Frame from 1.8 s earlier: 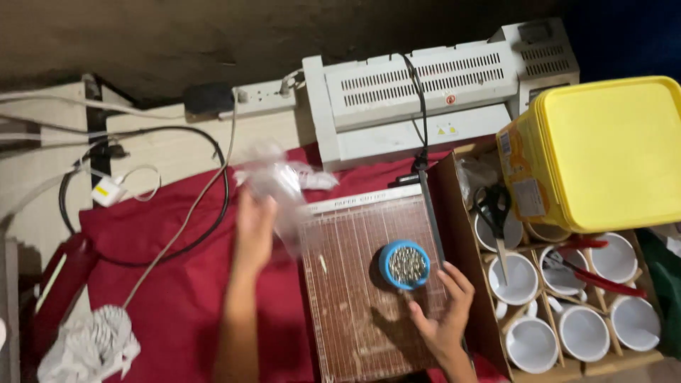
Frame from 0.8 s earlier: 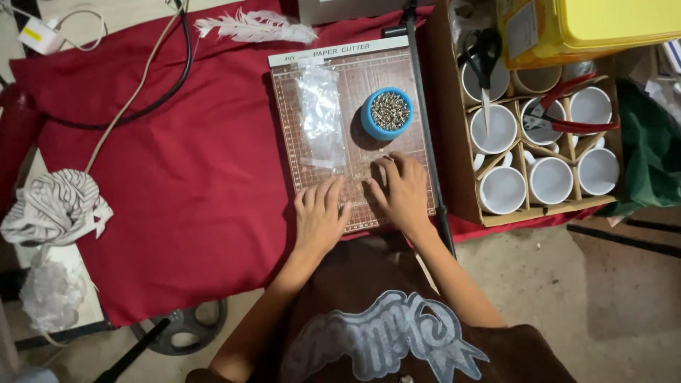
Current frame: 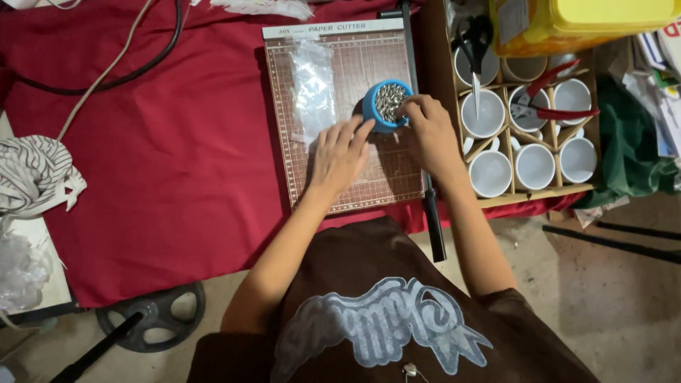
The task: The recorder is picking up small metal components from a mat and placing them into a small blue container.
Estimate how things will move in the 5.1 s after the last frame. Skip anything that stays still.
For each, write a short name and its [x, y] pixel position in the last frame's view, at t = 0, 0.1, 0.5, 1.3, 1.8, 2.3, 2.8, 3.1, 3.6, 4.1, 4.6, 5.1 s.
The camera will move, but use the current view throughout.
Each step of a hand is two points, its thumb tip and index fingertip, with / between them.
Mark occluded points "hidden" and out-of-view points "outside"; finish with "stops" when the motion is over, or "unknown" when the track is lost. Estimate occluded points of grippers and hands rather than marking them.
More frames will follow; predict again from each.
small blue container of metal pieces: [388, 104] [388, 112] [384, 126] [384, 125] [389, 115] stops
left hand: [366, 146]/[369, 120] [365, 157]/[365, 129] [375, 158]/[371, 127] [382, 151]/[362, 109] [361, 142]/[358, 127] [357, 136]/[363, 129] [370, 145]/[378, 141] [341, 151]/[344, 145] [342, 170]/[337, 168] [333, 164]/[332, 160] [330, 135]/[329, 129] [322, 147]/[324, 141]
right hand: [409, 129]/[403, 110] [410, 136]/[402, 119] [400, 138]/[395, 117] [403, 118]/[404, 113] [405, 122]/[407, 117] [411, 118]/[410, 111] [379, 148]/[382, 139] [376, 148]/[386, 128] [395, 132]/[401, 127] [360, 175]/[365, 170] [383, 151]/[388, 144] [398, 131]/[404, 126]

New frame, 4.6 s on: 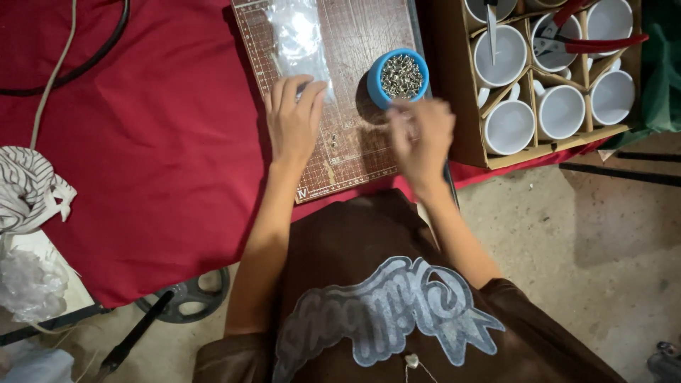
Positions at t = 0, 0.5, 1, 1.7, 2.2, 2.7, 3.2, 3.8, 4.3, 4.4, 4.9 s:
left hand: [324, 94]/[322, 87] [316, 111]/[318, 103] [313, 109]/[314, 102] [326, 115]/[328, 111] stops
right hand: [388, 114]/[393, 104] [404, 87]/[412, 80] [418, 86]/[422, 82] [402, 100]/[416, 91] [416, 83]/[424, 79] [422, 75]/[430, 73] [349, 147]/[352, 141] [401, 78]/[411, 72] [371, 130]/[375, 122] [359, 142]/[362, 136] [393, 110]/[396, 105]

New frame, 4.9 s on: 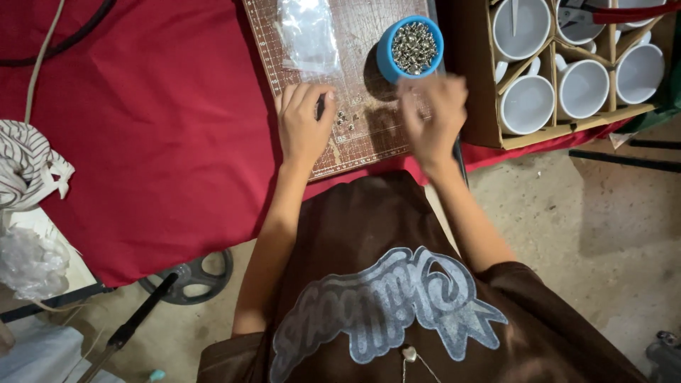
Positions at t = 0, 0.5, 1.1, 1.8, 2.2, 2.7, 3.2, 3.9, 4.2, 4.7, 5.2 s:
right hand: [402, 91]/[405, 86] [415, 58]/[422, 52] [401, 81]/[409, 79] [422, 56]/[428, 43] [411, 52]/[416, 43] [358, 127]/[360, 119] [387, 63]/[397, 58] [383, 82]/[391, 79] [395, 55]/[398, 44] [409, 71]/[411, 67] [375, 117]/[373, 109]

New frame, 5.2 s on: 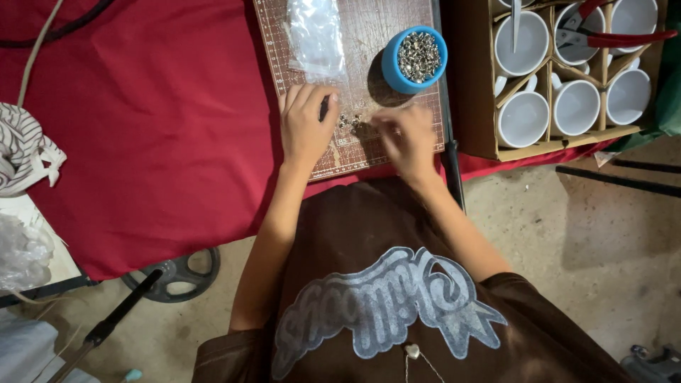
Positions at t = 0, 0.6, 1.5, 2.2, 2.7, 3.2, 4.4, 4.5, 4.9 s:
right hand: [383, 121]/[382, 113] [415, 78]/[426, 71] [415, 78]/[424, 74] [390, 112]/[400, 106] [414, 85]/[426, 73] [409, 66]/[422, 61] [361, 134]/[361, 121] [363, 133]/[364, 113] [413, 68]/[427, 57]

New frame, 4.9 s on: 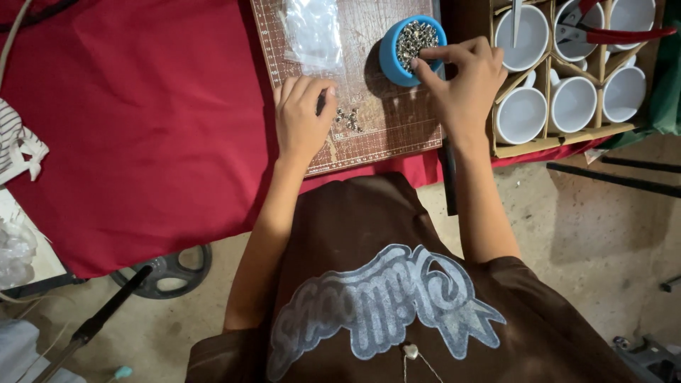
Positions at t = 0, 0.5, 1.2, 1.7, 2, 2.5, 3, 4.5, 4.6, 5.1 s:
right hand: [415, 61]/[429, 50] [448, 44]/[451, 43] [360, 131]/[364, 123] [410, 63]/[415, 54] [418, 70]/[425, 63] [419, 68]/[422, 59] [438, 53]/[440, 44] [432, 59]/[436, 52] [438, 50]/[441, 46] [404, 85]/[408, 77]

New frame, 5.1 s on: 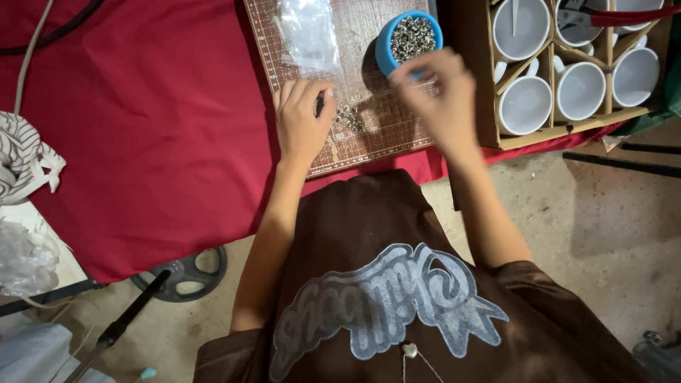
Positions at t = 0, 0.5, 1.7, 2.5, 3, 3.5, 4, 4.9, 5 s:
right hand: [398, 80]/[402, 72] [409, 69]/[413, 59] [355, 133]/[355, 111] [399, 60]/[407, 54] [423, 36]/[433, 24] [372, 102]/[381, 91] [412, 52]/[423, 44] [353, 130]/[351, 108] [373, 118]/[372, 102]

